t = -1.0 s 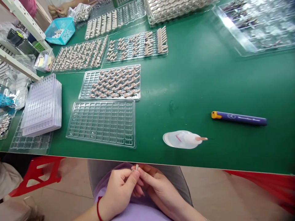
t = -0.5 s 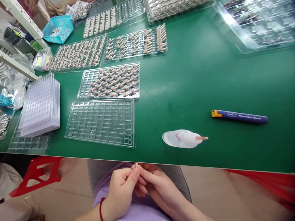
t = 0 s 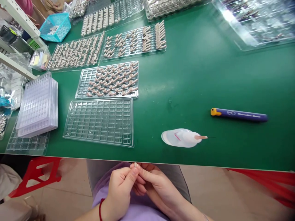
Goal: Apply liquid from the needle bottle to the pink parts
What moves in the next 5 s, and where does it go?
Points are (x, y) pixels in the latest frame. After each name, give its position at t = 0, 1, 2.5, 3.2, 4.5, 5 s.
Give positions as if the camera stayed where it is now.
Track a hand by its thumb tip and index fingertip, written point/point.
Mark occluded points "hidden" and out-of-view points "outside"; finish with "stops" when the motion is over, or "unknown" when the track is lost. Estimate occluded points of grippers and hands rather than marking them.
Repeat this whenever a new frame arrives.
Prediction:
small white earbud part: (136, 165) (136, 175) (137, 182) stops
left hand: (138, 167)/(144, 187) (142, 184)/(134, 178) (135, 187)/(139, 185) stops
right hand: (135, 165)/(139, 177) (138, 174)/(137, 177) (155, 191)/(157, 195) (153, 189)/(152, 194) (153, 188)/(151, 192) (165, 185)/(155, 178)

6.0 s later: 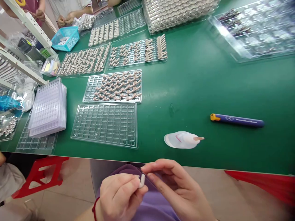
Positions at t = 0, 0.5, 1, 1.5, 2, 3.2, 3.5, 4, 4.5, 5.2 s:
small white earbud part: (142, 181) (140, 183) (139, 180) (136, 176) stops
left hand: (138, 187)/(140, 184) (137, 189)/(138, 185) (140, 187)/(137, 183) (137, 187)/(140, 184) (134, 184)/(138, 182) (134, 181)/(137, 180) (133, 180)/(137, 179) stops
right hand: (152, 176)/(151, 171) (151, 194)/(153, 195) (153, 183)/(150, 189) (135, 178)/(137, 180) (135, 180)/(136, 178) (137, 174)/(138, 177) (136, 176)/(137, 176) stops

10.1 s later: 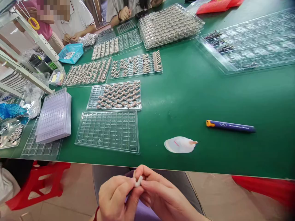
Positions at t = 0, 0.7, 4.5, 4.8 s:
left hand: (134, 187)/(137, 185) (137, 185)/(141, 182) (97, 106)/(96, 107) (71, 131)/(71, 130)
right hand: (142, 182)/(139, 182) (139, 170)/(141, 181) unknown

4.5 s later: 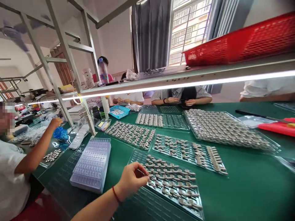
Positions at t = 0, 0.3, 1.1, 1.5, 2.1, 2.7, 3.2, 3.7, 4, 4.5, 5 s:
light blue snips: hidden hidden hidden hidden (120, 205) outside outside outside outside outside outside
left hand: (151, 175)/(147, 172) (120, 188)/(119, 186) unknown

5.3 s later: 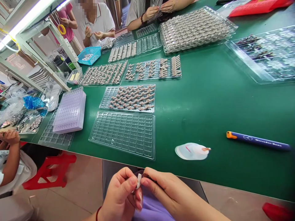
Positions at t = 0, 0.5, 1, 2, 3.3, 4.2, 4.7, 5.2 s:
small white earbud part: (139, 181) (139, 181) (139, 182) (140, 186) (141, 187) (140, 184) stops
light blue snips: (145, 176) (145, 176) (145, 177) hidden hidden (171, 189) (174, 196) (173, 196)
left hand: (135, 176)/(132, 186) (136, 178)/(133, 186) (136, 179)/(133, 186) (138, 182)/(133, 188) (137, 184)/(133, 189) (136, 180)/(133, 188) stops
right hand: (140, 178)/(149, 196) (139, 178)/(149, 197) (139, 179)/(151, 199) (139, 181)/(152, 202) (140, 182)/(154, 203) (148, 181)/(157, 190) (153, 185)/(163, 199) (152, 185)/(162, 197)

